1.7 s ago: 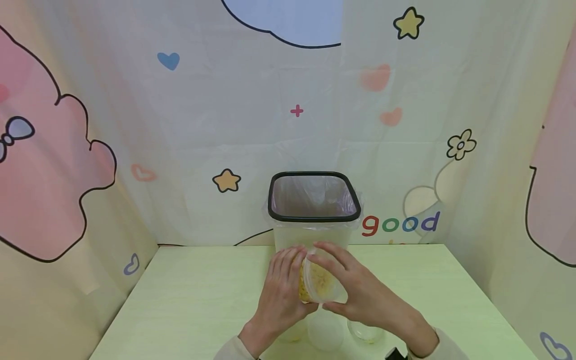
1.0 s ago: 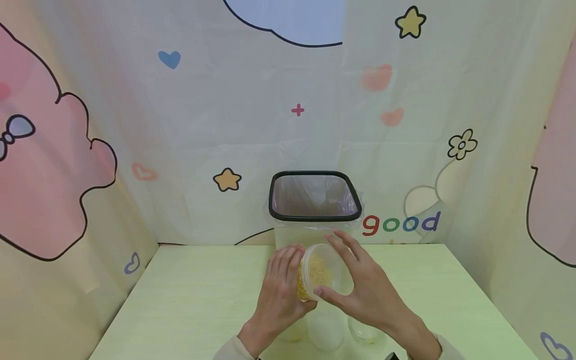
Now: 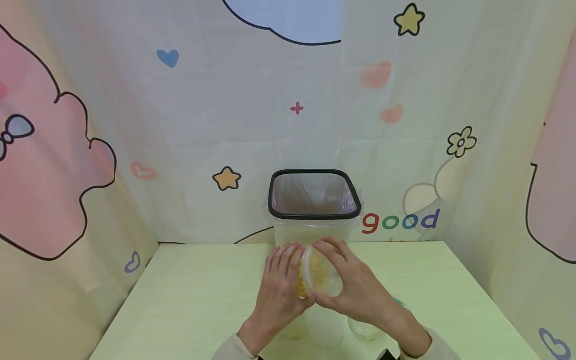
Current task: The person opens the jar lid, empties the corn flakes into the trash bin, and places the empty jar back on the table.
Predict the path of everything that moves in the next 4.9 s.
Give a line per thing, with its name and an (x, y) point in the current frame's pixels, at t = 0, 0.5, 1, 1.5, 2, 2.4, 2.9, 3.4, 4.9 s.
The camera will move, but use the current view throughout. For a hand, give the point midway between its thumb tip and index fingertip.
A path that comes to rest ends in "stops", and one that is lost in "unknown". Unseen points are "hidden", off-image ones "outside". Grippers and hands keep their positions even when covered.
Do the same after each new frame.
clear plastic corn flakes jar: (301, 273) (297, 272) (295, 269) (291, 265) (280, 266) (265, 264) (249, 264) (234, 265) (197, 265)
large translucent round lid: (321, 272) (316, 270) (326, 269) (329, 268) (326, 269) (312, 270) (298, 275) (284, 281) (244, 313)
left hand: (310, 266) (308, 266) (302, 262) (292, 259) (281, 259) (268, 257) (253, 259) (239, 259) (205, 259)
right hand: (311, 264) (312, 269) (315, 265) (320, 265) (315, 265) (303, 267) (289, 272) (275, 277) (236, 307)

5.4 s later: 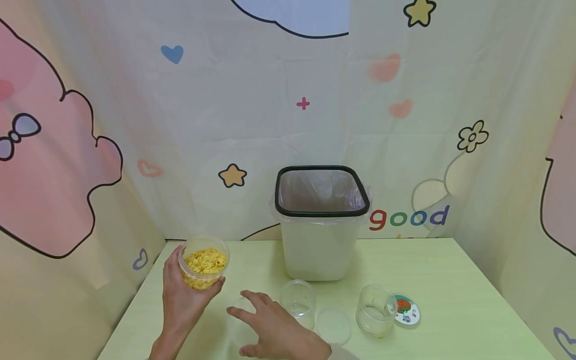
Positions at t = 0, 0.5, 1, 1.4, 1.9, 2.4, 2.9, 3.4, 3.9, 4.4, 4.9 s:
clear plastic corn flakes jar: (203, 264) (203, 265) (205, 266) (206, 267) (206, 266) (207, 265) (208, 262) (213, 255) (221, 249) (234, 239) (245, 229)
large translucent round lid: (244, 324) (247, 332) (252, 334) (259, 332) (264, 332) stops
empty clear plastic jar: (297, 306) (298, 305) (301, 304) (305, 301) stops
right hand: (239, 321) (244, 328) (248, 331) (254, 329) (256, 330) (248, 321) (246, 318) (255, 307) (275, 287) (298, 262) (323, 241)

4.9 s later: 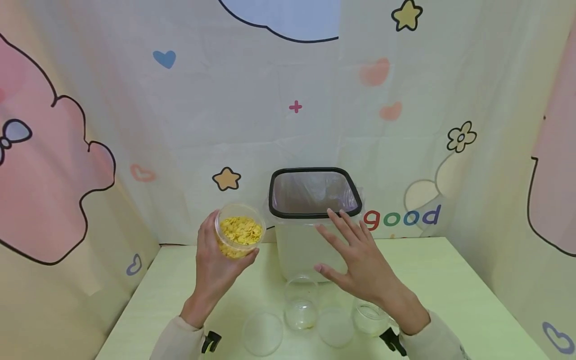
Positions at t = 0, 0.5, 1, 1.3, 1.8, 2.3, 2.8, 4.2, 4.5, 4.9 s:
clear plastic corn flakes jar: (239, 231) (247, 222) (256, 210) (261, 205) (264, 196) (267, 187) (270, 182) (281, 167) stops
left hand: (244, 229) (252, 220) (260, 208) (265, 203) (267, 195) (269, 188) (272, 182) (284, 168) (288, 169) (290, 169)
right hand: (315, 242) (336, 218) (345, 202) (347, 194) unknown

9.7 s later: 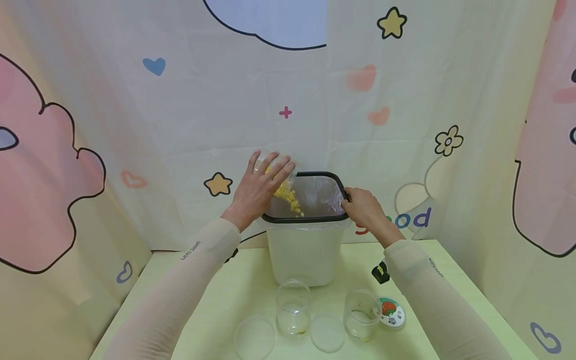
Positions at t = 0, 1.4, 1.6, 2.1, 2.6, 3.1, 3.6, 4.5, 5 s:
clear plastic corn flakes jar: (275, 176) (279, 177) (280, 176) (281, 177) (283, 177) hidden hidden hidden (289, 182)

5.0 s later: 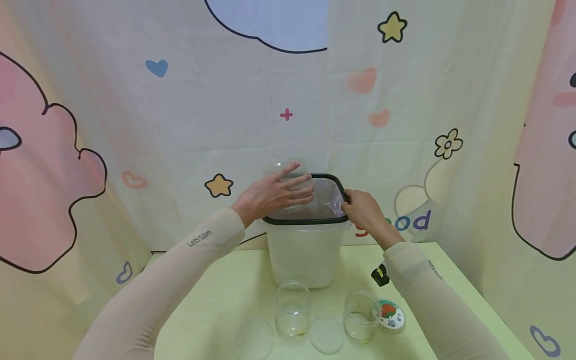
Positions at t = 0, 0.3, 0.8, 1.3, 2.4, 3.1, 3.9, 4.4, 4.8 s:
clear plastic corn flakes jar: (290, 184) (290, 184) (288, 171) (289, 179) (285, 177) (275, 176) (266, 177) (265, 182) (264, 184)
left hand: (289, 198) (290, 197) (289, 189) (289, 193) (286, 191) (281, 180) (266, 175) (264, 182) (263, 184)
right hand: (343, 195) (343, 195) (342, 195) (343, 195) (342, 194) (340, 194) (328, 192) (324, 196) (322, 202)

